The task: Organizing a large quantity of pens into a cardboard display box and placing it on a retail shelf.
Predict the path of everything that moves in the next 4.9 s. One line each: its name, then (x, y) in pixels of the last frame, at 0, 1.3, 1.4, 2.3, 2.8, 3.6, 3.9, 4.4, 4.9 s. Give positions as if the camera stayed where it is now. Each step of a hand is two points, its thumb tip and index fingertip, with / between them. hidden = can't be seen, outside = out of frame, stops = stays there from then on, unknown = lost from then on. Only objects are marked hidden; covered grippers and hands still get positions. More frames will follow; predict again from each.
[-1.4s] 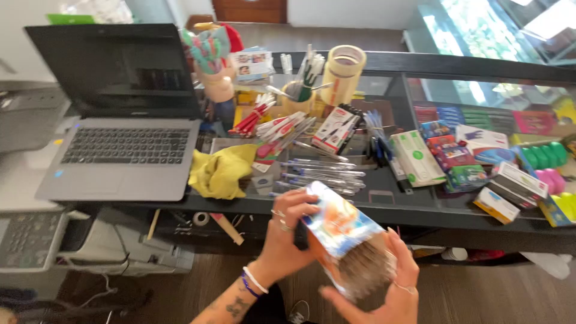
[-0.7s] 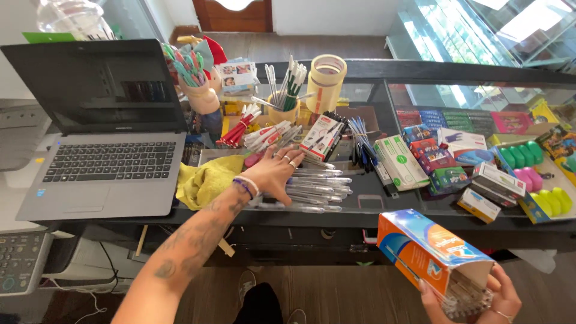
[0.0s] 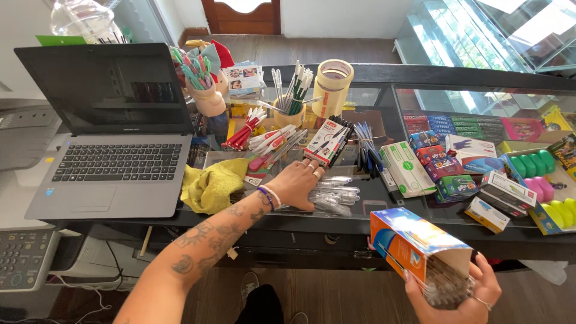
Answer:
orange and blue cardboard pen box: (421, 254) (305, 191) stops
bundle of clear pens with blue caps: (322, 193) (277, 276) (284, 286) (289, 304) (303, 291) (338, 306) (354, 264) (329, 292) (362, 258)
yellow cloth: (213, 184) (213, 184) (213, 184) (213, 184) (213, 184) (224, 179) (252, 240) (301, 263) (218, 188)
left hand: (315, 208)/(322, 172) (291, 293)/(293, 288) (299, 303)/(304, 292) outside (296, 289)/(314, 285) (218, 188)/(221, 170) (235, 230)/(253, 217) (286, 274)/(296, 244) (216, 201)/(209, 175)
right hand: (409, 276)/(479, 257) (313, 276)/(334, 245) (286, 291)/(314, 239) (284, 297)/(290, 262) (277, 300)/(284, 296) (340, 298)/(344, 293) (386, 232)/(386, 237) (332, 270)/(345, 265) (380, 224)/(380, 232)

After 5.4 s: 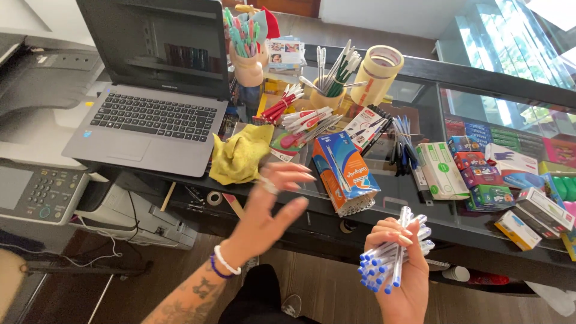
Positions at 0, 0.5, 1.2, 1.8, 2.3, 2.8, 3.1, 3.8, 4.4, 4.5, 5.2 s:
orange and blue cardboard pen box: (345, 172) (345, 172) (345, 172) (345, 172) (345, 172) (345, 172) (345, 172) (344, 194) stops
bundle of clear pens with blue caps: (396, 252) (330, 267) (318, 262) (304, 265) (276, 223) (277, 220) (279, 225) (307, 214) (303, 199) (303, 197) (304, 193)
single clear pen: hidden hidden hidden hidden (304, 292) (401, 205) (376, 185) (371, 165) (418, 151) (430, 150) (374, 168)
left hand: (304, 200)/(312, 182) (332, 296)/(359, 274) (344, 289)/(336, 264) (323, 247)/(318, 250) (282, 197)/(281, 199) (304, 224)/(286, 227) (300, 236)/(289, 216) (328, 228)/(300, 159) (328, 222)/(315, 167) (329, 222)/(315, 164) (329, 217)/(319, 164)
right hand: (417, 221)/(407, 231) (320, 283)/(312, 259) (293, 298)/(306, 287) (328, 281)/(293, 293) (330, 290)/(306, 304) (383, 212)/(400, 197) (379, 190)/(375, 179) (369, 181)/(361, 179) (416, 159)/(396, 156) (435, 152)/(419, 147) (375, 170)/(400, 141)

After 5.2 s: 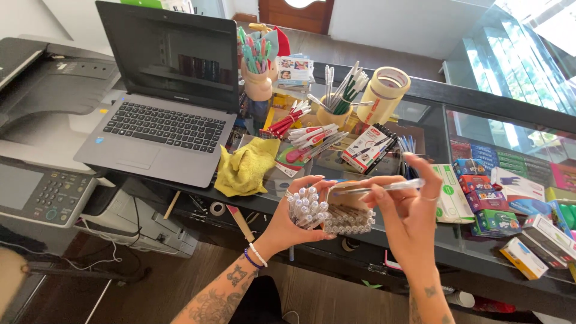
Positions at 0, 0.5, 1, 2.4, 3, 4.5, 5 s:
orange and blue cardboard pen box: (347, 209) (345, 200) (344, 198) (331, 197) (328, 204) (339, 189) (341, 195)
bundle of clear pens with blue caps: (307, 209) (305, 200) (305, 197) (305, 190) (305, 193) (307, 183) (310, 180)
left hand: (330, 234)/(322, 181) (329, 227)/(321, 169) (327, 234)/(317, 163) (328, 222)/(318, 154) (329, 225)/(318, 156) (327, 207)/(326, 154) (330, 207)/(330, 155)
right hand: (378, 190)/(403, 162) (346, 198)/(336, 188) (347, 187)/(343, 181) (331, 188)/(324, 182) (309, 188)/(316, 185) (333, 165)/(333, 166) (319, 159)/(325, 167)

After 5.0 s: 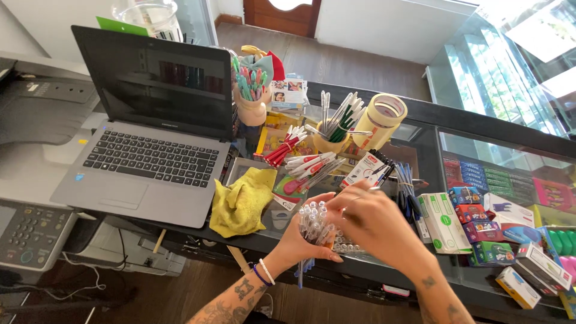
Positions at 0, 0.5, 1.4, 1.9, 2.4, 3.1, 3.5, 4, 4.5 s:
orange and blue cardboard pen box: (346, 241) (357, 224) (360, 222) (353, 223) (355, 222) (344, 233) (329, 230) (328, 220) (332, 227)
bundle of clear pens with blue caps: (314, 227) (316, 219) (316, 216) (314, 214) (309, 220) (303, 240) (284, 238) (287, 237) (289, 234)
single clear pen: hidden (361, 187) (347, 199) hidden hidden hidden hidden hidden hidden
single clear pen: hidden hidden hidden hidden hidden hidden hidden (323, 259) (366, 227)
left hand: (337, 259)/(333, 198) (334, 253)/(332, 194) (340, 248)/(344, 204) (338, 244)/(339, 201) (338, 252)/(333, 205) (328, 266)/(326, 224) (313, 263)/(303, 221) (306, 260)/(308, 221) (315, 259)/(311, 219)
right hand: (326, 214)/(331, 218) (390, 161)/(387, 155) (357, 192)/(348, 192) (344, 199)/(340, 198) (385, 208)/(371, 198) (366, 243)/(361, 234) (353, 270)/(350, 249) (306, 264)/(310, 253) (392, 242)/(389, 233)

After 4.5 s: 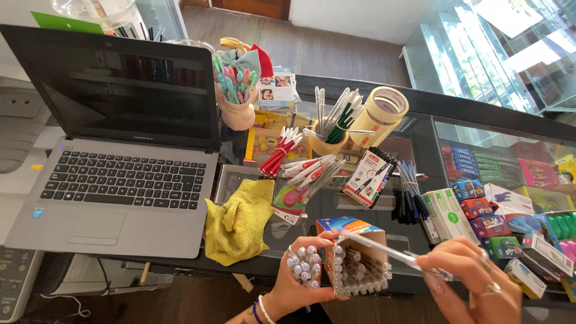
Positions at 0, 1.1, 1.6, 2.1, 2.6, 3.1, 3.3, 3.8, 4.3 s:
bundle of clear pens with blue caps: (304, 266) (308, 267) (310, 268) (309, 263) (315, 265) (317, 250) (317, 247) (317, 244) (317, 240)
single clear pen: (392, 253) (360, 237) hidden hidden hidden hidden hidden hidden hidden
left hand: (339, 295)/(327, 246) (341, 295)/(333, 247) (342, 297)/(334, 247) (342, 292)/(334, 234) (347, 291)/(341, 245) (351, 285)/(342, 222) (349, 282)/(339, 218) (349, 274)/(344, 215) (351, 274)/(344, 216)
right hand: (427, 272)/(421, 260) (378, 250)/(370, 235) (358, 254)/(352, 242) (358, 249)/(343, 234) (358, 247)/(342, 239) (364, 234)/(342, 238) (360, 230)/(342, 235) (354, 229)/(355, 225) (372, 236)/(348, 209)

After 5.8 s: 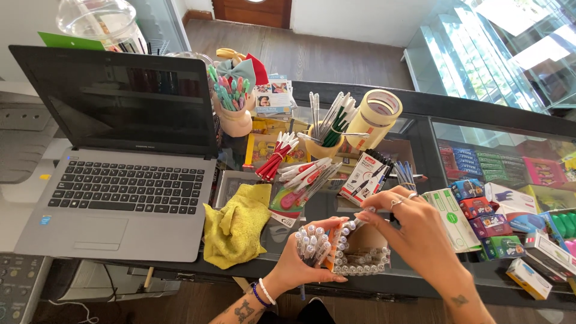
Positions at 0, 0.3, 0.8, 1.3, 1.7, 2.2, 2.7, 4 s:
orange and blue cardboard pen box: (360, 248) (355, 242) (356, 243) (356, 245) (333, 263) (338, 263) (349, 251) (363, 244)
left hand: (344, 277)/(343, 222) (342, 272)/(337, 217) (341, 272)/(339, 215) (343, 274)/(341, 217) (341, 277)/(335, 239) (344, 276)/(337, 233) (345, 270)/(337, 233) (342, 276)/(347, 217)
right hand: (362, 214)/(365, 210) (357, 222)/(348, 204) (360, 225)/(355, 211) (356, 226)/(350, 221) (322, 239)/(325, 235) (329, 230)/(329, 235) (337, 211)/(326, 218) (375, 217)/(360, 198)

